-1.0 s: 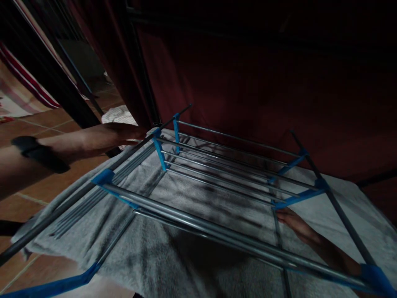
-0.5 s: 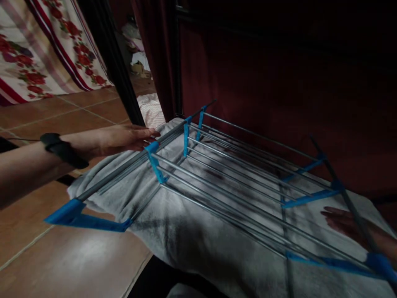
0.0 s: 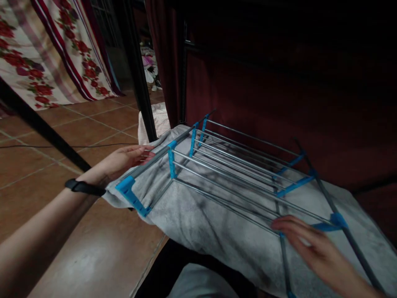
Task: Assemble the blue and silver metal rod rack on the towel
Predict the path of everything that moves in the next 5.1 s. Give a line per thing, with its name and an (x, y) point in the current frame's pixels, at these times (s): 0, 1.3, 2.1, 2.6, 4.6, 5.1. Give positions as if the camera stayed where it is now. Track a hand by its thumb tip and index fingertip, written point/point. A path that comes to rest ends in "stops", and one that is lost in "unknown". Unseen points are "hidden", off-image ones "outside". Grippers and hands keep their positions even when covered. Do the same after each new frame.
blue and silver metal rod rack: (236, 182) (235, 178) (235, 178) (234, 177) (236, 170) (234, 167)
left hand: (150, 149)/(154, 149) (178, 176)/(177, 175) stops
right hand: (291, 235)/(274, 227) (212, 194)/(206, 188) (207, 191)/(205, 186) (207, 191)/(205, 189) (272, 242)/(270, 232) (300, 229)/(308, 220)

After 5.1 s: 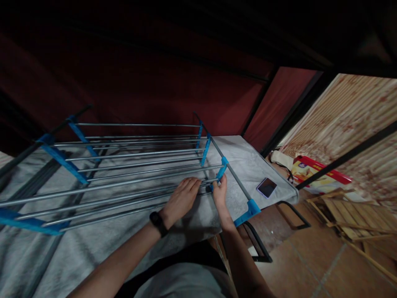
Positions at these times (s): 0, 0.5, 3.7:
left hand: (195, 193)/(203, 183) (207, 180)/(214, 176) (172, 203)/(180, 197)
right hand: (216, 183)/(219, 172) (216, 178)/(216, 175) (212, 193)/(213, 189)

